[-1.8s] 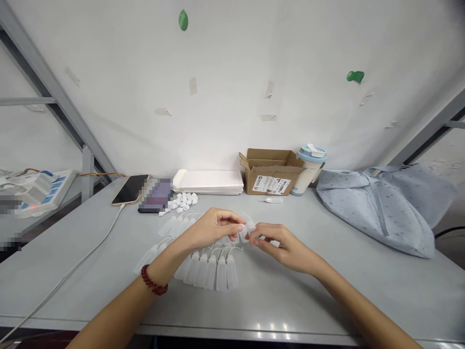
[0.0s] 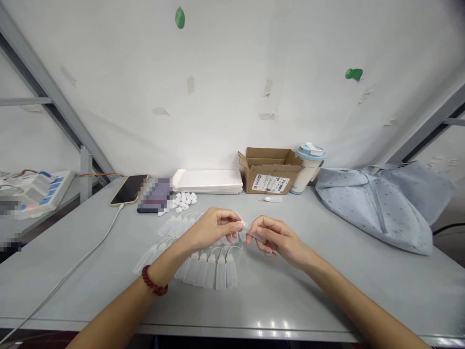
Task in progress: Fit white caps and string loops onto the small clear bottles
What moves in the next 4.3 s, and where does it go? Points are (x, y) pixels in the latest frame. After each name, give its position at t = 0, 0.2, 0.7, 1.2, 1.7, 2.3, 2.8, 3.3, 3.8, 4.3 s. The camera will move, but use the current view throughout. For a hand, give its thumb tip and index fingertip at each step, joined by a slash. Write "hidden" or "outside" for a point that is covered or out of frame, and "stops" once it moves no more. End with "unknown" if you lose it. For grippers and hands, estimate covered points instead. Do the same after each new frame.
small clear bottle: (253, 232) (254, 233) (250, 222) (248, 222) (252, 222) (252, 224) (255, 221) (253, 226) (255, 229) (271, 203)
small white cap: (243, 224) (242, 224) (239, 223) (240, 220) (242, 221) (244, 222) (245, 224) (246, 225) (249, 228) (266, 201)
left hand: (246, 226)/(247, 230) (246, 226)/(248, 226) (243, 217)/(241, 227) (245, 225)/(243, 220) (243, 215)/(242, 233) (247, 226)/(244, 235) (246, 218)/(245, 237) (248, 228)/(241, 242) (246, 232)/(244, 235) (193, 202)/(199, 207)
right hand: (256, 227)/(255, 235) (258, 225)/(257, 231) (255, 226)/(254, 221) (256, 219)/(254, 229) (257, 222)/(253, 220) (260, 219)/(259, 230) (258, 224)/(252, 219) (259, 221)/(260, 233) (256, 217)/(273, 233) (276, 201)/(272, 200)

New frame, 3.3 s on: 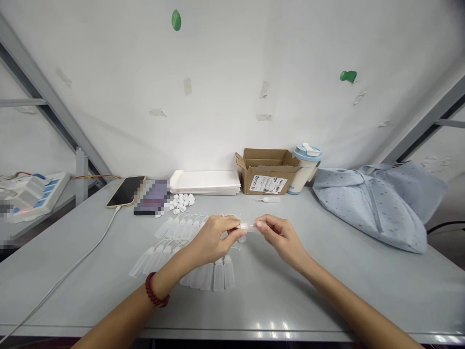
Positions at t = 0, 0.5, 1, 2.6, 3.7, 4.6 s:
small clear bottle: (250, 227) (252, 230) (268, 204) (273, 209) stops
small clear bottle: hidden hidden (240, 231) (249, 221) (246, 231) (255, 232)
small white cap: (243, 226) (246, 229) (264, 202) (266, 207) stops
small white cap: hidden hidden hidden (206, 213) (239, 226) (244, 227)
left hand: (246, 229)/(238, 243) (243, 232)/(242, 236) (191, 204)/(197, 208) (205, 213)/(208, 219) (241, 228)/(243, 228) (245, 227)/(244, 238)
right hand: (256, 221)/(257, 234) (254, 218)/(271, 234) (273, 202)/(270, 201) (249, 234)/(243, 231) (253, 241)/(247, 245) (254, 224)/(254, 228)

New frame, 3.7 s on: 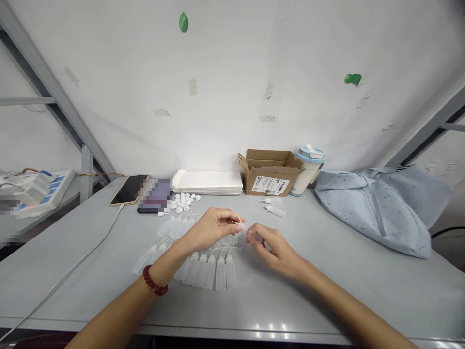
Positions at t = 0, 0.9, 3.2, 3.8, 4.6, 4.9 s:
small clear bottle: (248, 232) (256, 232) (247, 220) (246, 222) (249, 224) (250, 225)
left hand: (243, 228)/(245, 228) (248, 227)/(246, 238) (243, 220)/(242, 225) (242, 213)/(238, 233) (245, 224)/(245, 230) (246, 221)/(239, 239)
right hand: (255, 242)/(249, 245) (256, 224)/(256, 229) (255, 243)/(252, 224) (252, 229)/(245, 216) (254, 222)/(247, 232) (253, 225)/(246, 229)

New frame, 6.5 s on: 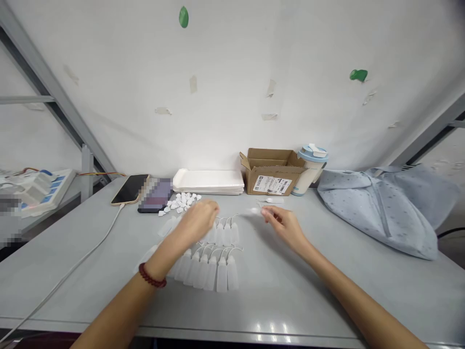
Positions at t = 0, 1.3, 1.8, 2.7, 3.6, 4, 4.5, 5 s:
small clear bottle: (262, 210) (277, 215) stops
small clear bottle: (235, 232) (235, 232) (236, 232) (243, 226) (252, 234) (253, 234) (258, 234) (257, 235)
small white cap: (255, 210) hidden (270, 213) stops
small white cap: hidden (215, 208) (228, 213) (238, 219) (243, 229) stops
left hand: (216, 210)/(216, 217) (216, 210)/(218, 213) (231, 215)/(232, 217) (240, 223)/(241, 218) (247, 232)/(247, 230) (248, 229)/(244, 242) (249, 230)/(251, 233) (250, 230)/(247, 239)
right hand: (263, 211)/(262, 218) (260, 224)/(250, 217) (247, 240)/(234, 239) (250, 243)/(246, 248) (258, 238)/(262, 237) (258, 235)/(262, 234) (258, 230)/(263, 230) (257, 231)/(262, 232)

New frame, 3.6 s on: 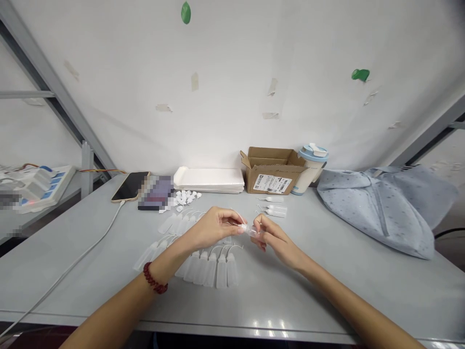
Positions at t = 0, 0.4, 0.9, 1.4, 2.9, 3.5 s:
left hand: (247, 230)/(247, 228) (248, 227)/(244, 240) (249, 228)/(250, 231) (250, 228)/(247, 237) (250, 226)/(249, 228) (250, 224)/(246, 243)
right hand: (257, 236)/(261, 235) (258, 233)/(262, 232) (258, 228)/(263, 229) (257, 229)/(262, 230) (255, 223)/(253, 224) (257, 222)/(259, 228)

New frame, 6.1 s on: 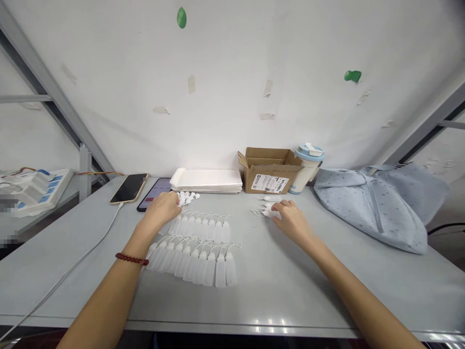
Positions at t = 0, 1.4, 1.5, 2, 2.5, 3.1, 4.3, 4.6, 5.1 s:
small clear bottle: (226, 231) (237, 224) (239, 222) (242, 224) (243, 229) (250, 227) (252, 228) (251, 222) (249, 222)
small white cap: hidden (221, 210) (222, 211) (234, 215) (240, 219) (240, 221) (244, 225) (242, 222) (242, 222)
left hand: (178, 208)/(180, 206) (224, 212)/(224, 210) (225, 213)/(225, 211) (237, 215)/(236, 213) (242, 219)/(241, 218) (243, 219)/(243, 225) (248, 221)/(240, 237) (245, 217)/(238, 234) (245, 217)/(243, 236)
right hand: (278, 216)/(272, 212) (237, 236)/(231, 236) (238, 234)/(233, 235) (245, 237)/(237, 239) (250, 242)/(243, 247) (256, 222)/(254, 229) (253, 221)/(253, 224) (250, 223)/(248, 222) (253, 217)/(249, 224)

